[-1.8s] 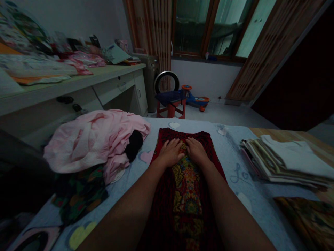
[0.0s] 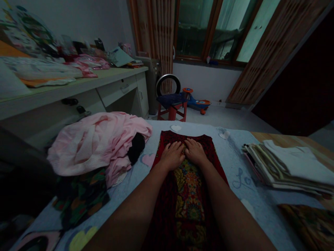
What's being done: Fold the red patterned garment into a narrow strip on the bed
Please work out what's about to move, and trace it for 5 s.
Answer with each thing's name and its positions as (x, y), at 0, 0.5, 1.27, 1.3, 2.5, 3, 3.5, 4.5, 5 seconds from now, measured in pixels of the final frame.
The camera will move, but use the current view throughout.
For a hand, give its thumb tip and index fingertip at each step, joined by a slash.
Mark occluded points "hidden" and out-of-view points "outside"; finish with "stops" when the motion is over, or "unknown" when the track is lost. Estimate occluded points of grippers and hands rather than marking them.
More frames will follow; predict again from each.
right hand: (187, 149)/(184, 141) (191, 145)/(189, 139) (193, 145)/(193, 138) (193, 145)/(193, 138) (195, 143)/(197, 141) stops

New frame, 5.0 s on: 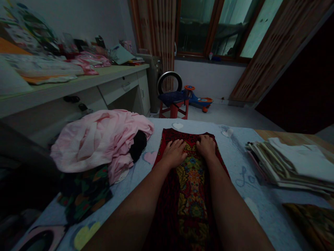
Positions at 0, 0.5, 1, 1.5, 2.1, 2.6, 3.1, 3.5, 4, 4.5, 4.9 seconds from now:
left hand: (187, 154)/(187, 144) (185, 154)/(186, 144) (184, 150)/(186, 144) (178, 146)/(182, 141) (178, 147)/(181, 144) (173, 144)/(177, 143) stops
right hand: (199, 141)/(200, 137) (188, 142)/(186, 142) (187, 143)/(184, 138) (184, 143)/(182, 142) (183, 143)/(181, 138) (181, 145)/(178, 140) (181, 145)/(179, 138) (181, 144)/(177, 141) (179, 145)/(177, 139) (179, 145)/(178, 138) (180, 144)/(176, 141)

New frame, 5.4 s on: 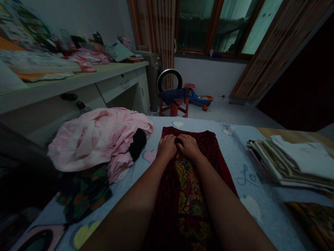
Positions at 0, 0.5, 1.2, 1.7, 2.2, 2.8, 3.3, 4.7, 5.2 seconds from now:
left hand: (173, 143)/(177, 138) (173, 143)/(177, 138) (173, 143)/(175, 136) (171, 142)/(173, 136) (172, 141)/(174, 135) (173, 138)/(173, 131) (170, 136)/(175, 133) (173, 166)/(177, 163) (174, 166)/(177, 167)
right hand: (178, 144)/(176, 138) (178, 144)/(179, 136) (178, 144)/(178, 136) (176, 146)/(176, 139) (175, 149)/(176, 137) (174, 149)/(177, 137) (176, 145)/(177, 137) (179, 144)/(177, 141) (173, 149)/(176, 140)

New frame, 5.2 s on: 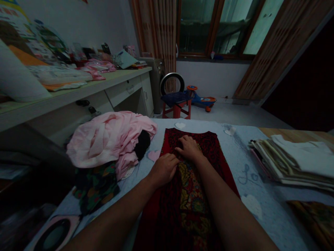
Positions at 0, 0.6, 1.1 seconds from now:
left hand: (176, 165)/(179, 166) (175, 164)/(180, 158) (177, 163)/(175, 165)
right hand: (176, 149)/(178, 141) (178, 147)/(178, 140) (176, 156)/(178, 140)

